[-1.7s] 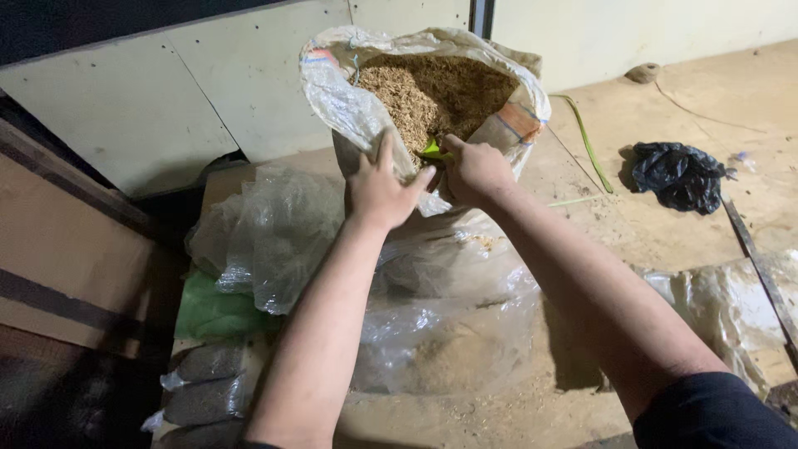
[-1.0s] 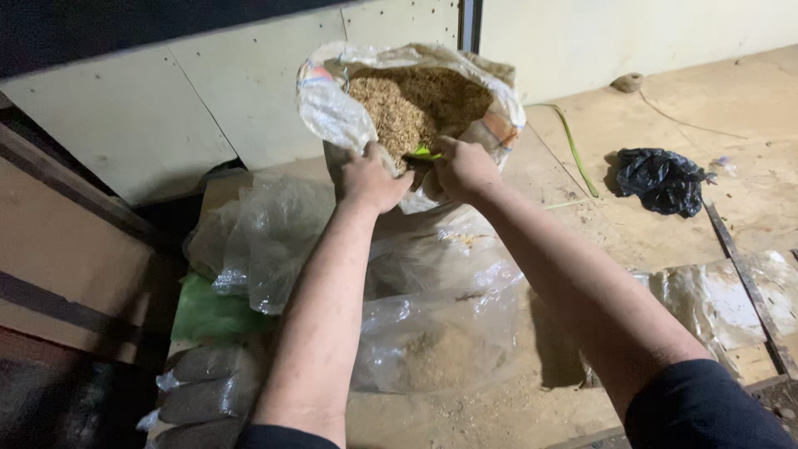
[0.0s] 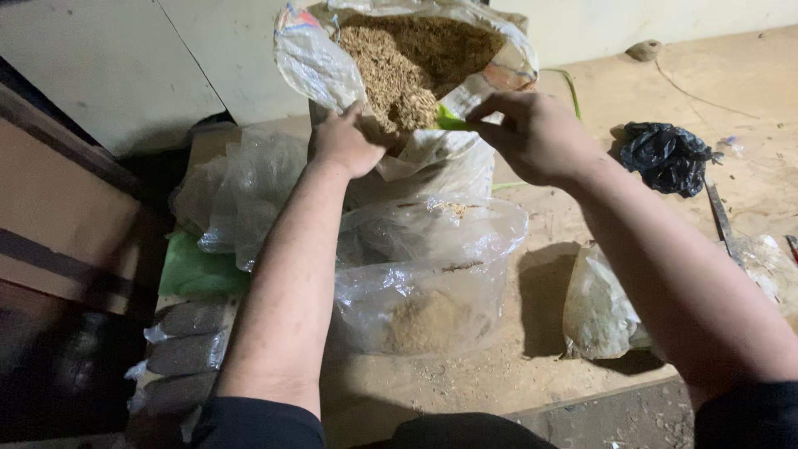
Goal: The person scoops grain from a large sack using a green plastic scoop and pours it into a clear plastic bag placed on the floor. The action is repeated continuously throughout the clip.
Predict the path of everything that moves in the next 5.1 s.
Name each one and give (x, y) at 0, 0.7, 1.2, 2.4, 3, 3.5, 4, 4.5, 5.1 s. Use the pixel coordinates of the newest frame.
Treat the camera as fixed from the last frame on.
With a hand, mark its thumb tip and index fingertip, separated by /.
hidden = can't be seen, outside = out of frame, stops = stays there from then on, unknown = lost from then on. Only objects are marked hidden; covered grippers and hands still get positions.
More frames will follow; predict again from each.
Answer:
green plastic scoop: (446, 120) (459, 220) (486, 136) (419, 100) (436, 84) (454, 143) (458, 225) (465, 114) (454, 118)
left hand: (380, 150)/(356, 101) (397, 137)/(357, 97) (387, 139)/(362, 93) (403, 145)/(363, 91) (392, 153)/(357, 101) (393, 145)/(359, 93) (393, 140)/(354, 90) (394, 142)/(357, 90) (396, 147)/(361, 109)
right hand: (485, 133)/(476, 127) (499, 234)/(477, 215) (531, 161)/(519, 145) (433, 98)/(433, 96) (458, 92)/(455, 88) (499, 149)/(494, 143) (493, 234)/(488, 223) (512, 145)/(506, 135) (481, 90)/(492, 102)

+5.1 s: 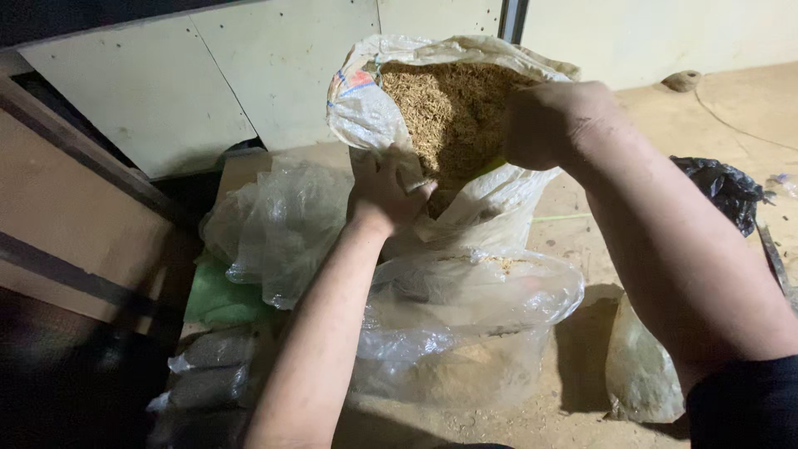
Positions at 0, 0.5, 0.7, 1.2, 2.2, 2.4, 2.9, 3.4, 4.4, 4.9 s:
green plastic scoop: (495, 161) (471, 159) (464, 152) (453, 150) (483, 122) (492, 142) (503, 249) (504, 279) (498, 129) (478, 150)
left hand: (430, 185)/(395, 145) (406, 196)/(403, 136) (421, 195)/(404, 140) (434, 191)/(402, 138) (406, 154)/(368, 116) (399, 152)/(365, 118) (395, 155)/(366, 124) (394, 159)/(362, 126) (422, 155)/(386, 103) (405, 165)/(385, 125)
right hand: (526, 134)/(537, 144) (489, 177)/(504, 164) (463, 192)/(485, 161) (466, 152)/(465, 147) (510, 130)/(509, 120) (525, 150)/(521, 136) (537, 256)/(527, 241) (529, 287)/(521, 272) (533, 156)/(524, 140) (504, 123)/(507, 136)

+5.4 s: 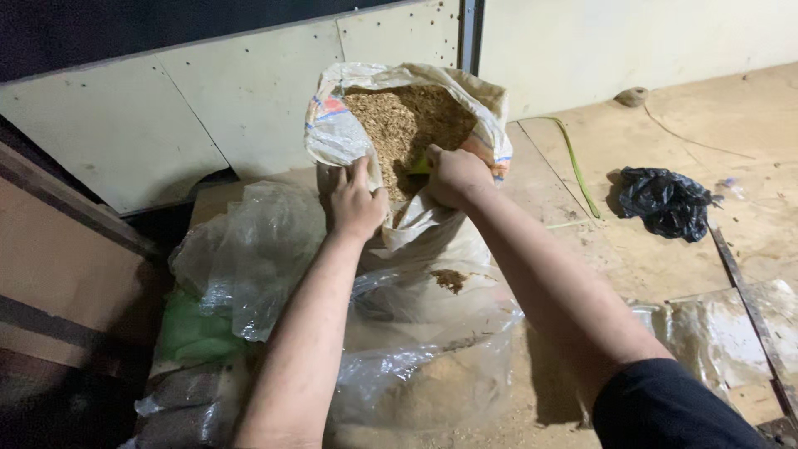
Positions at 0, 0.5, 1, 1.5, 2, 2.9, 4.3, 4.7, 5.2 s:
green plastic scoop: (420, 165) (426, 168) (429, 165) (427, 161) (426, 158) (425, 153) (452, 162) (473, 225) (460, 283)
left hand: (379, 187)/(364, 154) (378, 185)/(364, 158) (380, 182)/(364, 158) (384, 184)/(373, 160) (389, 189)/(378, 163) (382, 191)/(366, 156) (306, 148)/(296, 128) (288, 171)/(279, 154) (300, 192)/(290, 175)
right hand: (436, 179)/(433, 158) (437, 183)/(436, 159) (437, 186)/(439, 154) (440, 172)/(438, 166) (428, 167)/(431, 169) (422, 158)/(430, 151) (466, 167)/(464, 160) (500, 228)/(481, 224) (484, 291)/(471, 277)

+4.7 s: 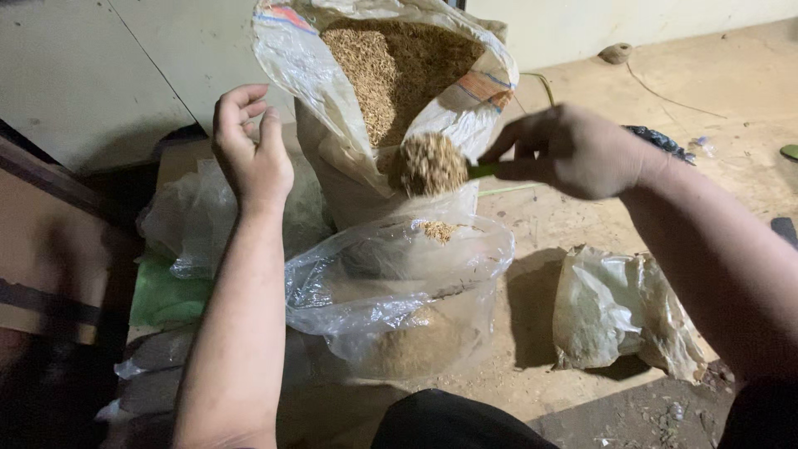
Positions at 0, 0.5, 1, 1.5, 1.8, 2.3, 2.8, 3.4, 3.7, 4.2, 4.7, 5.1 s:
green plastic scoop: (471, 168) (455, 234) (450, 189) (426, 120) (411, 122) (407, 122) (402, 126) (403, 124) (406, 115) (417, 77) (425, 78) (431, 102)
left hand: (273, 114)/(263, 94) (287, 137)/(276, 118) (298, 136)/(283, 110) (379, 155)/(345, 93) (392, 174)/(352, 113) (356, 144)/(336, 100) (364, 138)/(379, 90) (385, 141)/(342, 95) (372, 119)/(344, 83) (354, 87)/(343, 59) (341, 76)/(338, 53) (329, 83)/(335, 69)
right hand: (499, 170)/(480, 168) (478, 241)/(465, 229) (503, 198)/(492, 183) (459, 113)/(457, 123) (436, 117)/(434, 123) (415, 126)/(415, 120) (415, 130)/(409, 117) (410, 129)/(415, 121) (414, 122)/(414, 112) (424, 85)/(431, 83) (443, 82)/(442, 75) (459, 108)/(452, 99)

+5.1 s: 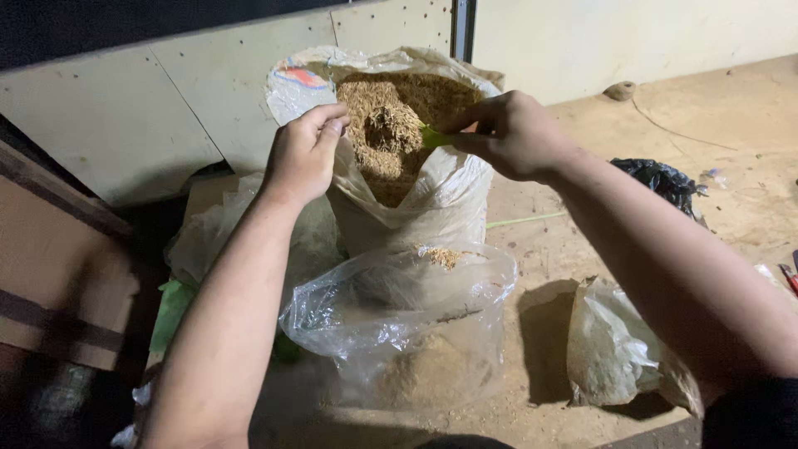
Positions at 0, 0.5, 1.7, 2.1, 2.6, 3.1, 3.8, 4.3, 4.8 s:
green plastic scoop: (431, 136) (458, 224) (455, 128) (422, 182) (403, 162) (407, 158) (425, 132) (449, 139) (479, 229)
left hand: (339, 121)/(344, 108) (359, 198)/(369, 186) (355, 128)/(357, 114) (369, 145)/(361, 123) (356, 154)/(364, 133) (367, 164)/(364, 137) (353, 145)/(359, 119) (337, 162)/(348, 132) (357, 243)/(365, 204)
right hand: (456, 142)/(450, 133) (489, 226)/(475, 215) (490, 145)/(484, 131) (452, 160)/(455, 169) (427, 163)/(429, 165) (417, 159)/(417, 154) (437, 137)/(437, 135) (469, 145)/(470, 136) (509, 233)/(503, 221)

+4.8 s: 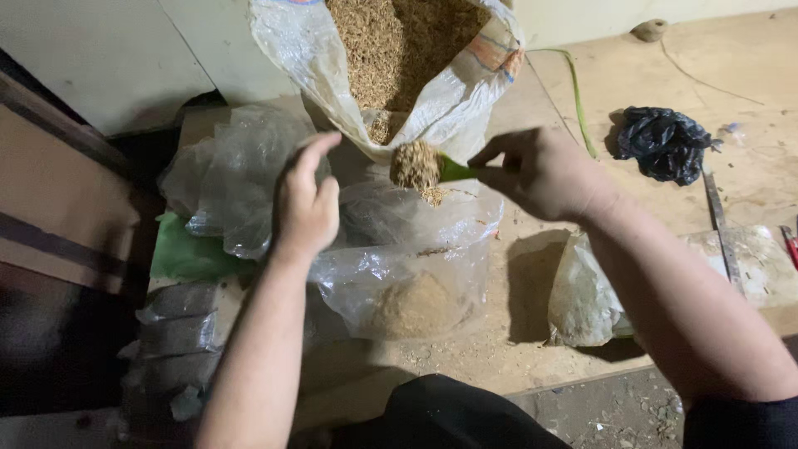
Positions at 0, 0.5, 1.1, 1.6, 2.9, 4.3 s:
green plastic scoop: (450, 170) (447, 200) (471, 181) (488, 126) (394, 80) (404, 83)
left hand: (324, 178)/(333, 137) (357, 241)/(362, 202) (368, 266)/(367, 223) (351, 195)/(343, 145) (385, 147)/(352, 92) (303, 92)/(307, 68)
right hand: (480, 174)/(476, 163) (470, 209)/(463, 191) (512, 211)/(506, 189) (519, 163)/(517, 138) (406, 82)/(405, 81) (432, 95)/(426, 85)

